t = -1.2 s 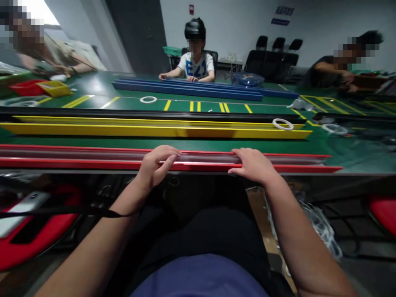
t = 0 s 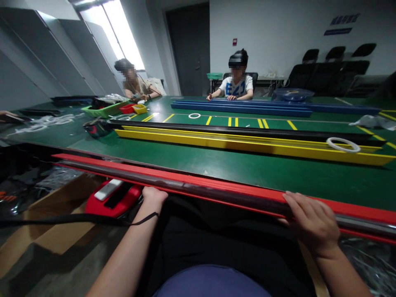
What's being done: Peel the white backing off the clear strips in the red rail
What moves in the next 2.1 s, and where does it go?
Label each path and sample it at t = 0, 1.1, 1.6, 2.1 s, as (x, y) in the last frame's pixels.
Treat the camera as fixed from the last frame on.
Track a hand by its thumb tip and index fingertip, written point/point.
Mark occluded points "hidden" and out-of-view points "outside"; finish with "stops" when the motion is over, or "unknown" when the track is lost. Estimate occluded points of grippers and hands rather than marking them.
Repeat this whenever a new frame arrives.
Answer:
long red rail: (186, 185) (159, 199) (134, 190) (149, 144)
right hand: (280, 212)/(285, 194) (238, 216)/(239, 200) (225, 223)/(224, 201) (221, 212)/(213, 197)

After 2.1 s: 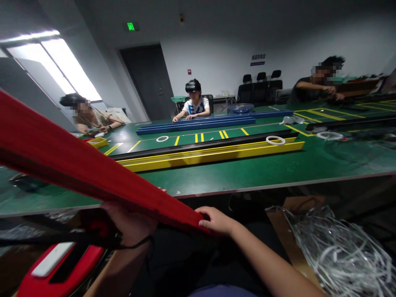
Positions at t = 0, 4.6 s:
long red rail: (105, 181) (219, 183)
left hand: (100, 197)/(141, 182) (182, 194)/(183, 180)
right hand: (197, 227)/(191, 215) (262, 176)/(267, 194)

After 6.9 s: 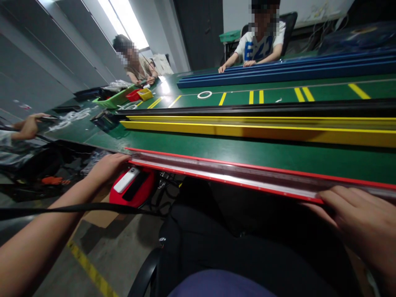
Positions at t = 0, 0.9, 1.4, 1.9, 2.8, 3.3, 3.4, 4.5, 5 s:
long red rail: (272, 181) (280, 180) (281, 181) (278, 179) (279, 180) (278, 179) (279, 180) (276, 178) (274, 178)
white backing strip: (247, 183) (247, 183) (247, 183) (247, 183) (247, 183) (247, 183) (247, 183) (216, 173) (236, 174)
long clear plastic strip: (247, 177) (247, 177) (247, 177) (247, 177) (250, 177) (249, 178) (250, 179) (202, 173) (236, 174)
left hand: (129, 165)/(132, 161) (134, 152)/(130, 150) (133, 153)/(131, 154) unknown
right hand: (309, 205)/(324, 203) (304, 202)/(314, 193) (305, 200)/(315, 193) (306, 201)/(317, 192) (306, 200)/(317, 192) stops

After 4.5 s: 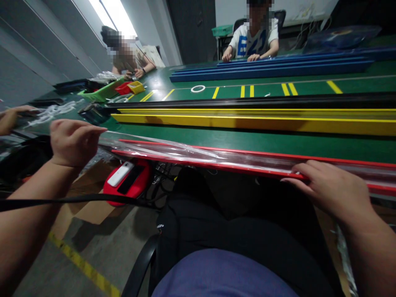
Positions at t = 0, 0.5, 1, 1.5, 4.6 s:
white backing strip: (210, 158) (228, 162) (228, 162) (230, 163) (218, 160)
long clear plastic strip: (198, 152) (228, 158) (228, 158) (236, 158) (237, 158)
left hand: (98, 137)/(102, 133) (129, 146)/(126, 146) (127, 144)/(117, 142) (170, 152)/(172, 145) (128, 145)/(123, 147)

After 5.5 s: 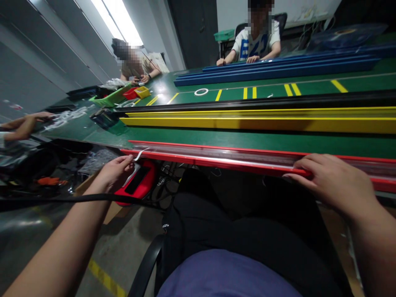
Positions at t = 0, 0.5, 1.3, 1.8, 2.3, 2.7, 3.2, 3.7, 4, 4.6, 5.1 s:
white backing strip: (182, 159) (151, 158) (182, 163) (194, 165) (211, 158) (216, 155) (232, 152) (264, 140) (281, 139) (312, 137) (345, 137)
long clear plastic strip: (241, 156) (243, 152) (243, 152) (243, 152) (243, 152) (244, 151) (244, 151) (245, 152) (246, 152) (256, 153) (264, 153)
right hand: (287, 174)/(298, 170) (279, 165)/(289, 161) (230, 178)/(225, 180) (202, 164)/(195, 172) (208, 158)/(208, 168) (218, 157)/(214, 169) (238, 154)/(227, 162) (285, 141)/(273, 147) (313, 140)/(302, 145) (375, 135)/(350, 136) outside

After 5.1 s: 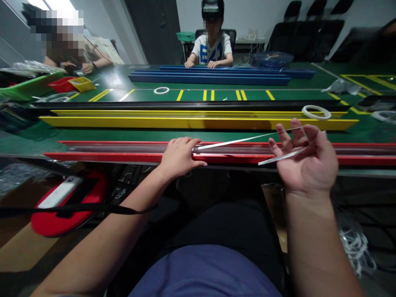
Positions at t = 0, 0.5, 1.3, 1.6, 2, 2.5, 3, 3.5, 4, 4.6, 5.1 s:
long red rail: (218, 153) (217, 154) (204, 154) (199, 153) (193, 154) stops
white backing strip: (272, 134) (248, 161) (239, 159) (249, 167) (265, 177) (248, 169) (278, 166) (269, 174) (258, 172) (311, 166) (308, 168)
long clear plastic strip: (218, 150) (217, 150) (204, 150) (198, 150) (193, 150) stops
left hand: (205, 164)/(200, 143) (204, 162)/(201, 142) (170, 161)/(165, 141) (158, 159)/(154, 141) stops
right hand: (320, 131)/(307, 129) (263, 158)/(260, 165) (248, 169)/(247, 178) unknown

